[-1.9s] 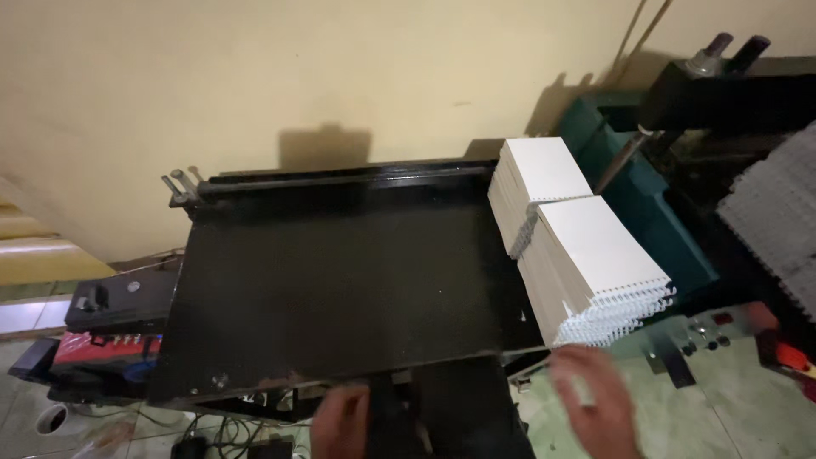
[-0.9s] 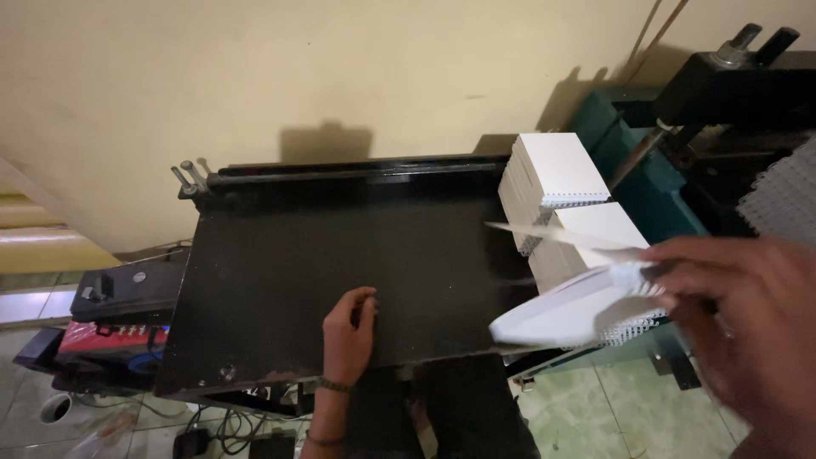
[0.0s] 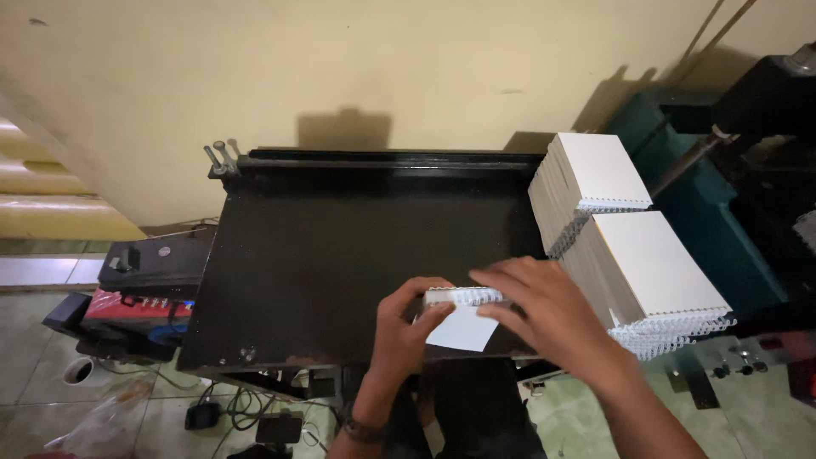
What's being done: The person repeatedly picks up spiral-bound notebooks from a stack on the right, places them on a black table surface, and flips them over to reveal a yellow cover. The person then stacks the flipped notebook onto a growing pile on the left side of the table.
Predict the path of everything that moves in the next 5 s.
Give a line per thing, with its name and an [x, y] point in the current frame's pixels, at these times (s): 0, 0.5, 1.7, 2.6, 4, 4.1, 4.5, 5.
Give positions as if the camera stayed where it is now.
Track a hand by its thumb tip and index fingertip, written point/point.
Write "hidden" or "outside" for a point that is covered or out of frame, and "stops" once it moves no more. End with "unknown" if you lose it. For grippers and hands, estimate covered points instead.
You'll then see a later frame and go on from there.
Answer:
spiral notebook with yellow cover: [462, 319] [458, 322] [467, 295] [442, 268] [435, 207] stops
left hand: [451, 305]/[452, 291] [459, 312]/[462, 295] [451, 313]/[434, 286] [437, 310]/[412, 260] [431, 235]/[408, 203] stops
right hand: [477, 314]/[469, 276] [484, 317]/[479, 289] [484, 255]/[477, 243] [449, 314]/[471, 264] [444, 239]/[462, 207] stops

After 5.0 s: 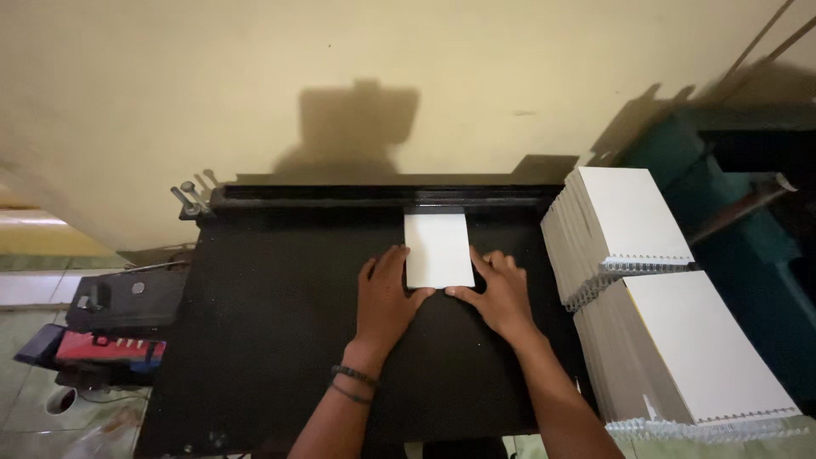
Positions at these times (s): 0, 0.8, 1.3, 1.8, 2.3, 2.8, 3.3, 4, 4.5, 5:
spiral notebook with yellow cover: [437, 249] [437, 247] [437, 289] [452, 341] [453, 326] [429, 323] [419, 315] [423, 325] [426, 324] [434, 322]
left hand: [433, 287]/[407, 248] [434, 287]/[405, 246] [419, 270]/[396, 247] [425, 300]/[430, 285] [453, 369]/[443, 313] [434, 353]/[427, 322] [403, 342]/[388, 304] [413, 336]/[368, 287] [411, 333]/[373, 288] [407, 335]/[395, 315]
right hand: [449, 288]/[467, 247] [449, 290]/[467, 251] [456, 268]/[467, 253] [483, 300]/[479, 284] [477, 309]/[464, 306] [448, 342]/[473, 281] [512, 299]/[511, 285] [467, 322]/[464, 305] stops

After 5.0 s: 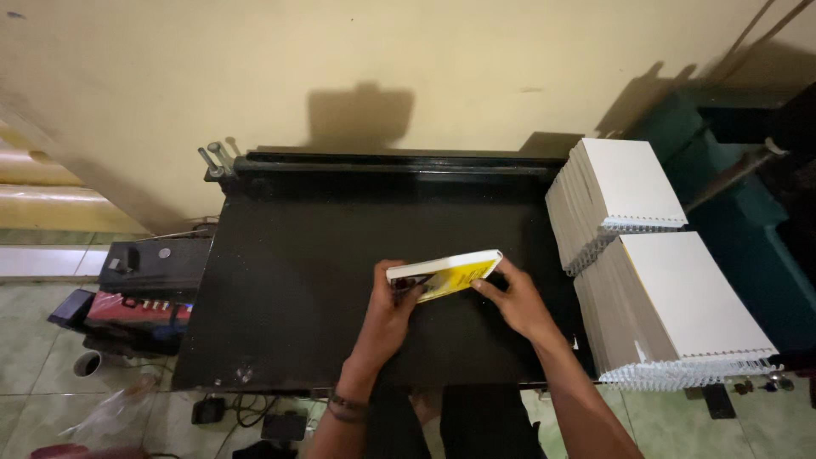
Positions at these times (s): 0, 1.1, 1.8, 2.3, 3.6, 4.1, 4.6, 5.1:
spiral notebook with yellow cover: [444, 275] [307, 274] [239, 269] stops
spiral notebook with yellow cover: [691, 291] [691, 291] [691, 291] [691, 291] [531, 354] [450, 332] [455, 324] [459, 328]
left hand: [418, 290]/[407, 271] [319, 318]/[236, 282] [265, 314]/[187, 270] [267, 317]/[183, 280] [442, 351]/[443, 314] [450, 328]/[448, 304] [442, 323]/[450, 310] [470, 338]/[471, 308]
right hand: [473, 286]/[474, 266] [338, 299]/[350, 264] [327, 322]/[317, 302] [553, 386]/[539, 361] [609, 368]/[596, 349] [460, 322]/[453, 306] [476, 332]/[465, 297] [487, 330]/[479, 310]

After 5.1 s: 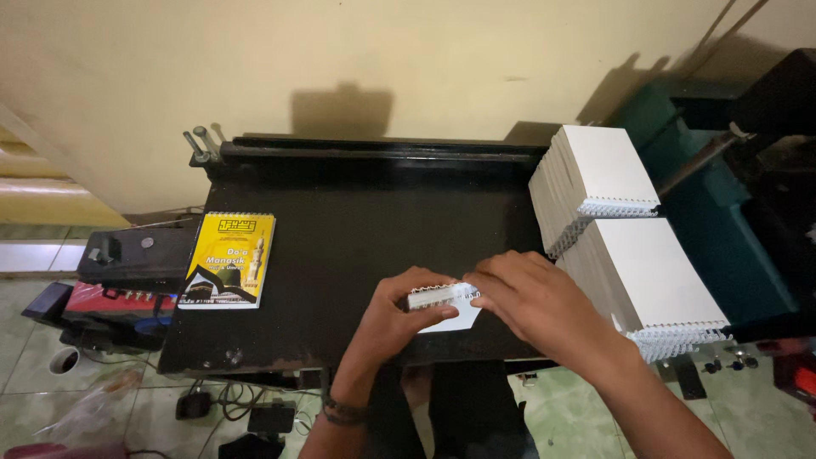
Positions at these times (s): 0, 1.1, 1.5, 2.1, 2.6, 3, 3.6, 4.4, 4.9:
spiral notebook with yellow cover: [446, 307] [436, 275] [430, 277] [427, 217] [427, 201] stops
left hand: [456, 313]/[457, 284] [410, 290]/[390, 262] [425, 325]/[397, 270] [423, 257]/[398, 215] [425, 233]/[400, 191] stops
right hand: [472, 303]/[464, 284] [453, 227]/[452, 218] [440, 328]/[457, 277] [435, 260]/[456, 217] [434, 237]/[457, 203] stops

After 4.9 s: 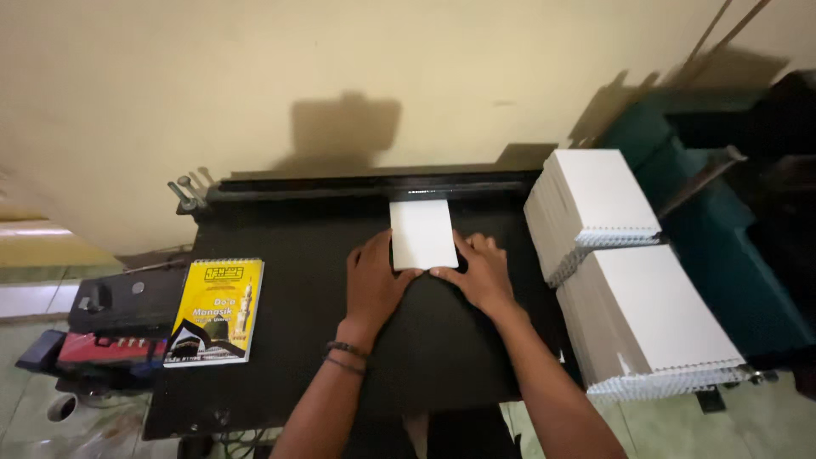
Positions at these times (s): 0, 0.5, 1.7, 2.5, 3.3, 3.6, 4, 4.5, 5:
spiral notebook with yellow cover: [422, 232] [423, 231] [440, 325] [436, 325] [412, 330] [416, 328] [414, 327] [417, 319] [307, 313]
left hand: [422, 268]/[391, 230] [424, 267]/[393, 227] [415, 336]/[402, 303] [434, 358]/[432, 341] [390, 347]/[370, 309] [398, 337]/[371, 308] [391, 338]/[372, 299] [383, 339]/[377, 322] [276, 353]/[236, 332]
right hand: [434, 269]/[453, 232] [433, 270]/[452, 232] [459, 341]/[454, 314] [455, 339]/[477, 275] [457, 325]/[455, 298] [458, 335]/[458, 306] [459, 332]/[456, 318] [453, 321]/[451, 298] [358, 296]/[356, 274]

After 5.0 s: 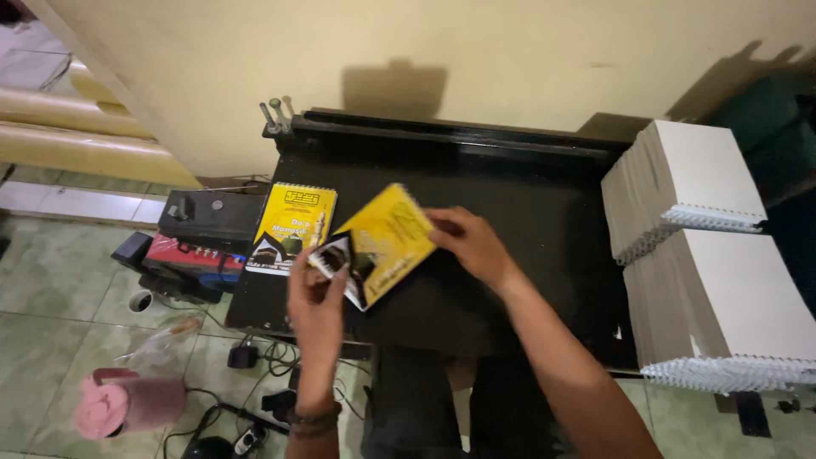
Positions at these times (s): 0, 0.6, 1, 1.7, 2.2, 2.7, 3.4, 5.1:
spiral notebook with yellow cover: [376, 245] [292, 227] [319, 223] [318, 225] [326, 219] [324, 215] [326, 216] [315, 243]
left hand: [345, 275]/[311, 250] [287, 261]/[235, 251] [294, 257]/[265, 245] [308, 270]/[282, 248] [313, 267]/[291, 236] [311, 264]/[289, 236] [309, 267]/[292, 238] [272, 268]/[244, 263]
right hand: [425, 238]/[426, 217] [330, 200]/[332, 179] [358, 202]/[366, 177] [341, 227]/[357, 205] [347, 233]/[361, 217] [347, 230]/[361, 212] [351, 232]/[362, 220] unknown

